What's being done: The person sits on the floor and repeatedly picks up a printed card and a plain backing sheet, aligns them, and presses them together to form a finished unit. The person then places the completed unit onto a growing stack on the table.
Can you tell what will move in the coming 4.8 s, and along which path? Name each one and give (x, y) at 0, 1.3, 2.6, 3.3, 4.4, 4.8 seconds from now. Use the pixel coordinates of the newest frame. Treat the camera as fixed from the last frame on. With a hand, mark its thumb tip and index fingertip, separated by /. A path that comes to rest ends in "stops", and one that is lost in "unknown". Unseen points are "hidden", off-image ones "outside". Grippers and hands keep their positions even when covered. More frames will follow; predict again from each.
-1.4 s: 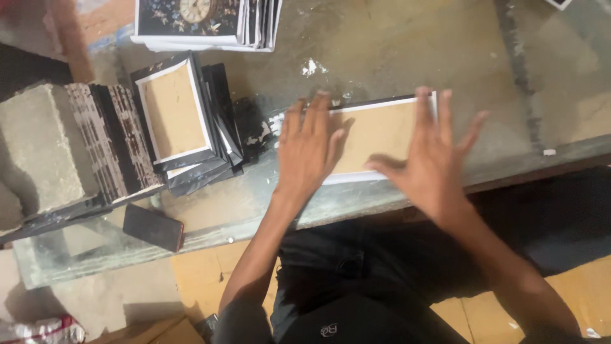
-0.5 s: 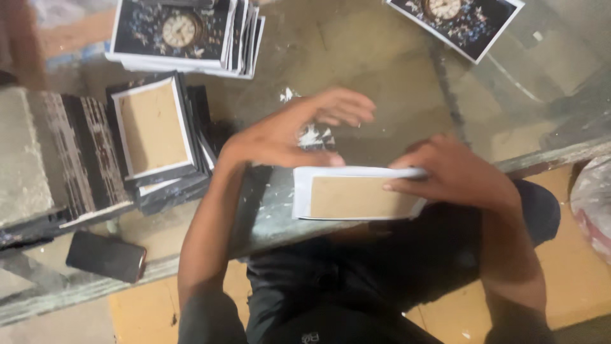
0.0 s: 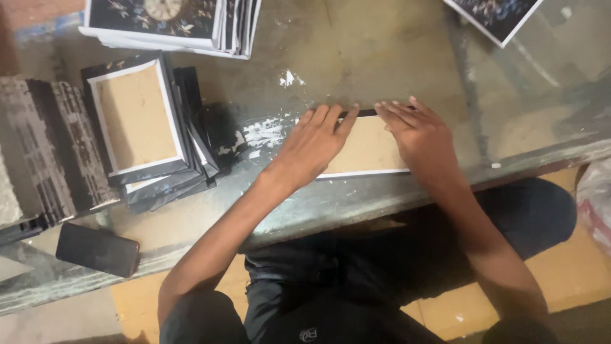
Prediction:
tan board wrapped in black clock-print paper: (365, 143) (351, 149) (347, 149) (375, 169) (371, 169) (369, 170)
left hand: (321, 141)/(351, 104) (344, 164)/(330, 119) (361, 106)/(334, 124) (350, 120)/(361, 116) (348, 103)/(357, 123) (357, 116)/(361, 118)
right hand: (386, 125)/(379, 105) (351, 167)/(376, 114) (356, 180)/(413, 99) (427, 122)/(409, 123) (411, 132)/(408, 121) (407, 138)/(407, 121)

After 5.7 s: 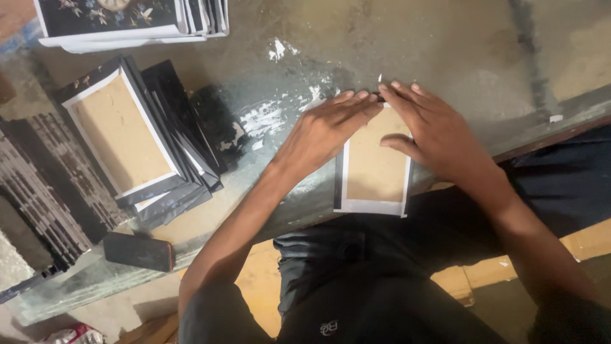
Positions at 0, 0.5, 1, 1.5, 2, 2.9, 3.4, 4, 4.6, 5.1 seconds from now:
tan board wrapped in black clock-print paper: (376, 156) (376, 158) (370, 156) (371, 155) (441, 64) (391, 150) (401, 152) (406, 154) (395, 160) (380, 155)
left hand: (353, 125)/(377, 103) (354, 56)/(366, 38) (417, 51)/(439, 8) (413, 21)/outside (354, 112)/(343, 122) (361, 100)/(380, 96) (356, 121)/(377, 102) (370, 143)/(381, 133) (364, 128)/(371, 123) (349, 112)/(359, 100)
right hand: (379, 144)/(384, 84) (381, 144)/(382, 108) (375, 140)/(418, 90) (370, 181)/(420, 90) (446, 124)/(544, 66) (442, 103)/(436, 101) (460, 90)/(436, 107) (468, 92)/(440, 109) (431, 113)/(426, 122) (411, 109)/(411, 99)

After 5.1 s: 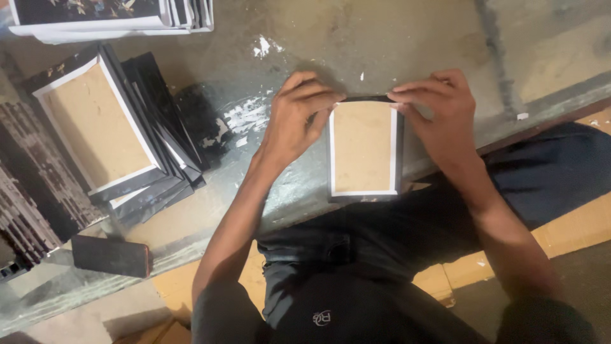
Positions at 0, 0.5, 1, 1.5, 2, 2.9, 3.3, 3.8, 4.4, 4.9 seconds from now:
tan board wrapped in black clock-print paper: (365, 148) (366, 155) (364, 147) (356, 147) (363, 138) (359, 137) (356, 144) (231, 37) (92, 114) (92, 114)
tan board wrapped in black clock-print paper: (88, 8) (88, 8) (88, 8) (88, 8) (88, 8) (88, 8) (88, 8) outside outside outside
left hand: (333, 106)/(342, 94) (346, 141)/(362, 111) (318, 34)/(319, 21) (403, 43)/(414, 14) (375, 80)/(366, 35) (347, 36)/(370, 29) (391, 101)/(379, 77) (213, 140)/(190, 118) outside (189, 26)/outside
right hand: (394, 102)/(393, 92) (374, 159)/(370, 102) (373, 154)/(369, 113) (367, 147)/(437, 83) (361, 173)/(405, 84) (358, 163)/(402, 82) (355, 180)/(407, 91) (381, 147)/(471, 103) (357, 103)/(377, 37) (461, 53)/outside

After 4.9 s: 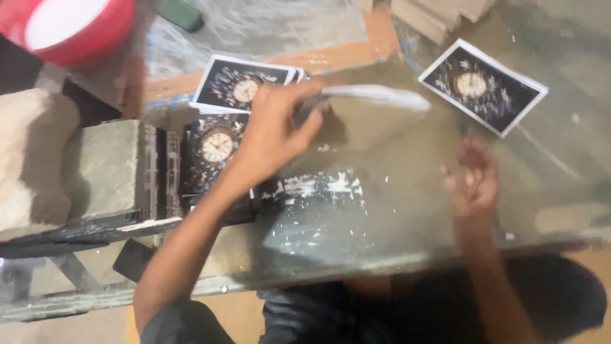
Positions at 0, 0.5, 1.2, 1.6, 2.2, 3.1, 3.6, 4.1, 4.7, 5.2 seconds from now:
tan board wrapped in black clock-print paper: (358, 96) (369, 247) (380, 216) (380, 214) (376, 204) (381, 209) (381, 206) (378, 206) (381, 214) (383, 215)
left hand: (313, 114)/(330, 92) (336, 226)/(362, 199) (351, 215)/(366, 192) (320, 210)/(328, 196) (351, 213)/(360, 191) (350, 193)/(353, 181) (352, 206)/(377, 187) (355, 206)/(367, 191) (348, 201)/(348, 188) (330, 189)/(331, 184)
right hand: (450, 175)/(471, 143) (404, 242)/(394, 235) (391, 209)/(389, 199) (394, 218)/(431, 181) (404, 237)/(403, 228) (396, 198)/(394, 185) (393, 201)/(394, 188) (376, 212)/(377, 185) (389, 228)/(423, 191) (394, 224)/(426, 191)

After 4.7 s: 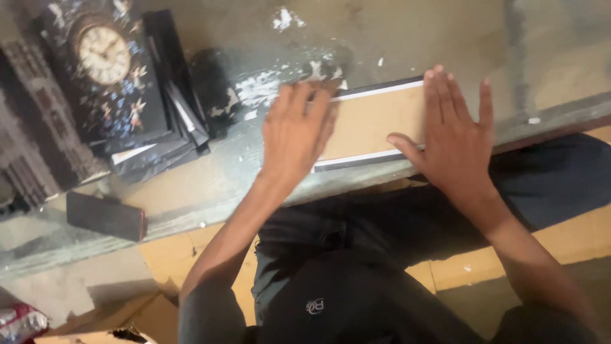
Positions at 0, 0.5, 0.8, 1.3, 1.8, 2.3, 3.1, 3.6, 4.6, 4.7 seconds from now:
tan board wrapped in black clock-print paper: (377, 122) (379, 122) (378, 119) (384, 119) (397, 114) (417, 121) (394, 125) (392, 128) (378, 131) (380, 134)
left hand: (331, 112)/(328, 94) (304, 97)/(305, 91) (305, 92)/(295, 66) (376, 146)/(353, 83) (374, 103)/(368, 54) (389, 121)/(403, 75) (370, 49)/(395, 59) (378, 60)/(389, 63) (368, 112)/(380, 83) (363, 117)/(375, 93)
right hand: (388, 136)/(435, 77) (394, 132)/(439, 77) (393, 131)/(441, 78) (392, 128)/(442, 72) (376, 151)/(444, 77) (434, 113)/(509, 54) (448, 73)/(440, 71) (436, 88)/(435, 72) (402, 120)/(415, 76) (391, 133)/(402, 69)

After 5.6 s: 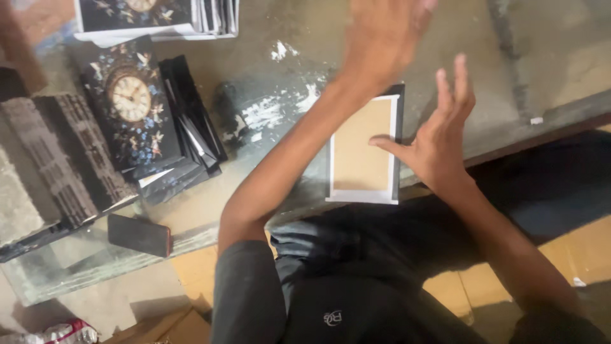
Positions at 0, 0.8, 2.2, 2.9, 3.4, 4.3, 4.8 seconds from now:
tan board wrapped in black clock-print paper: (365, 145) (438, 58) (403, 149) (386, 152) (386, 151) (380, 139) (215, 80)
left hand: (431, 56)/(453, 19) (354, 74)/(363, 55) (369, 115)/(379, 103) (372, 143)/(387, 111) (368, 80)/(372, 58) (443, 51)/(437, 18) (182, 132)/(171, 109)
right hand: (372, 140)/(443, 72) (438, 116)/(525, 66) (439, 113)/(439, 87) (410, 131)/(410, 120) (396, 148)/(398, 112) (380, 158)/(461, 83) (388, 148)/(445, 109)

